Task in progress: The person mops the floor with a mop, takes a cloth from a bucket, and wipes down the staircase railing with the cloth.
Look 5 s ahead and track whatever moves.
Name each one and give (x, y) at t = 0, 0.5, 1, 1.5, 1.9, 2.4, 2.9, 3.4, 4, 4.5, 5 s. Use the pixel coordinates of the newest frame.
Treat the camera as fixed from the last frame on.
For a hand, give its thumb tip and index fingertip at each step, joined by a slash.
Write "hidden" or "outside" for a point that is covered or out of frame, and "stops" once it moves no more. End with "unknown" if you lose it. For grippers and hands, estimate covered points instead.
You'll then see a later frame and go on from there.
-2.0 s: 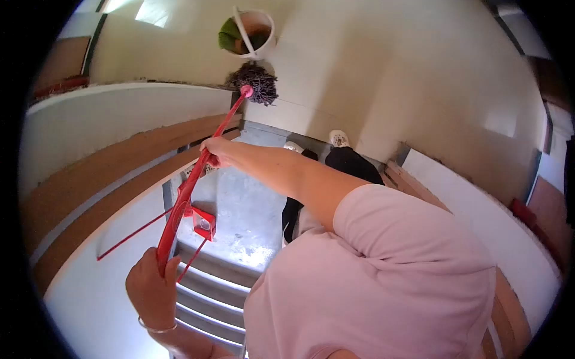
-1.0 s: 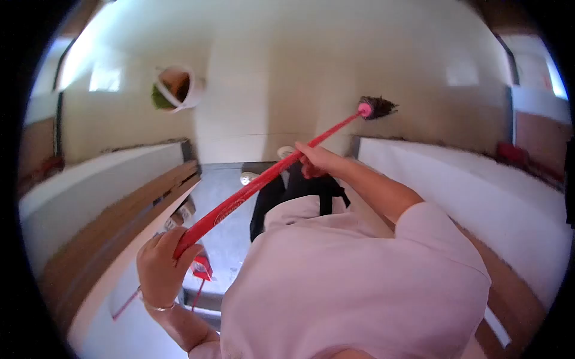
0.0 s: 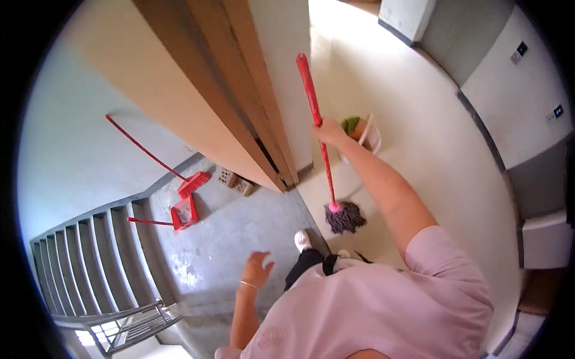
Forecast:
red-handled string mop: (323, 151) (299, 143) stops
green cloth: (349, 125) (349, 125) (349, 125) (349, 125) (349, 125) (344, 124) (342, 129) (350, 121) (339, 304) outside outside
white bucket handle: (366, 131) (366, 131) (366, 131) (366, 131) (380, 137) (380, 132) (380, 132) (380, 132) hidden hidden hidden
left hand: (273, 263)/(268, 253) (272, 265)/(268, 258) (282, 230)/(280, 221) (350, 190)/(346, 190) (345, 186)/(344, 192) (360, 220)/(361, 227) (367, 239)/(365, 243) (371, 235)/(370, 238) (346, 304)/(340, 303) outside outside
right hand: (311, 126)/(317, 127) (321, 152)/(321, 142) (393, 222)/(392, 226) (374, 137)/(372, 135) (374, 140)/(373, 137) (349, 120)/(350, 123) (344, 123)/(346, 126) (354, 136)/(353, 132) (343, 301)/(331, 301) (293, 347)/(287, 346) outside/(212, 356)

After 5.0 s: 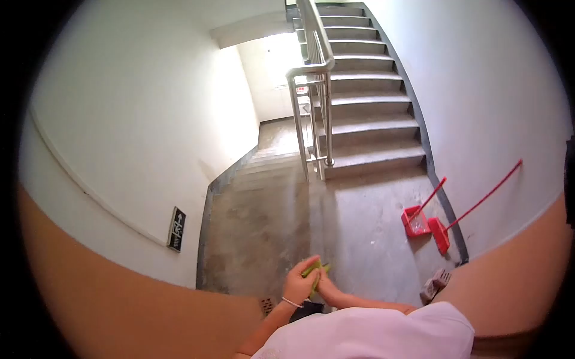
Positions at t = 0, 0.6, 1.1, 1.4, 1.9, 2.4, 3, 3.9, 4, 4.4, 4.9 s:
green cloth: (315, 271) (285, 138) (324, 73) (334, 58) (302, 61) (284, 76) (291, 94) (284, 84) (286, 87) (290, 92) (297, 96)
left hand: (316, 269)/(315, 260) (270, 173)/(273, 166) (235, 171)/(238, 172) (242, 153)/(244, 156) (248, 137)/(250, 137) (235, 141)/(237, 141) (212, 169)/(212, 171) (233, 161)/(237, 165) (228, 162)/(233, 165) (224, 161)/(227, 163) (244, 159)/(242, 156)
right hand: (307, 279)/(311, 267) (283, 142)/(288, 140) (320, 75)/(328, 68) (334, 48)/(336, 52) (297, 72)/(303, 70) (288, 84)/(295, 73) (294, 94)/(295, 87) (288, 86)/(296, 77) (289, 87)/(297, 80) (292, 93)/(298, 87) (297, 100)/(301, 95)

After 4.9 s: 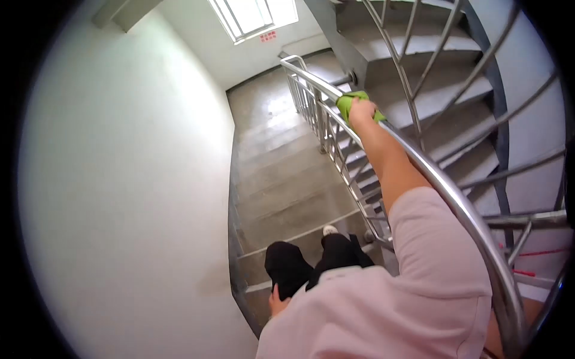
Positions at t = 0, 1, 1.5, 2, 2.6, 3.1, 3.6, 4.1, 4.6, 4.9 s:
green cloth: (351, 104) hidden hidden (402, 217) (421, 273) (414, 264) (408, 258) (404, 253) (439, 240) (412, 251)

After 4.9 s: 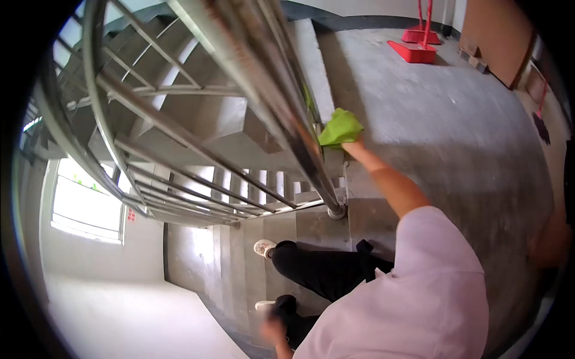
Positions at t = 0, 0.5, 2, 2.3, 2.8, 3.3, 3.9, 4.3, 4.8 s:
green cloth: (341, 128) (309, 153) (276, 191) (296, 192) (294, 208) (333, 204) (294, 236) (283, 212) (299, 221)
right hand: (331, 125)/(335, 115) (295, 166)/(304, 145) (275, 193)/(273, 186) (293, 190)/(289, 183) (298, 211)/(297, 205) (331, 202)/(326, 197) (294, 230)/(282, 231) (284, 209)/(286, 206) (297, 219)/(294, 218)

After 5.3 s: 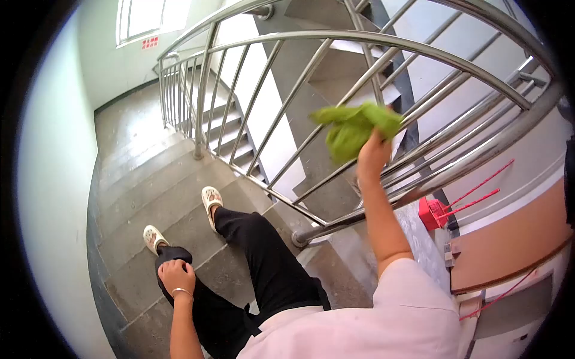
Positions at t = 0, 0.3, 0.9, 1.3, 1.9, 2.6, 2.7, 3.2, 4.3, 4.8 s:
green cloth: (355, 126) (377, 56) (296, 161) (284, 186) (522, 82) (420, 59) (397, 50) (259, 51) (472, 97) (427, 89)
right hand: (377, 125)/(383, 113) (378, 59)/(404, 61) (298, 149)/(298, 148) (278, 176)/(279, 181) (501, 78)/(525, 73) (407, 49)/(427, 48) (382, 44)/(401, 45) (262, 40)/(271, 37) (458, 61)/(468, 62) (437, 52)/(450, 58)

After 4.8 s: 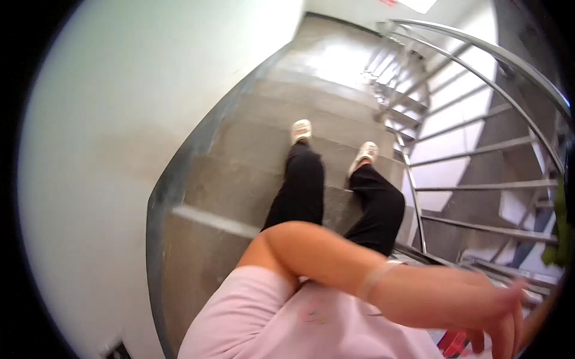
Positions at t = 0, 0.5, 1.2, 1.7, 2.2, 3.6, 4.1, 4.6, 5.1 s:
green cloth: (556, 229) (532, 154) (495, 95) (537, 141) (469, 151) (552, 137) (498, 88) (549, 139) hidden

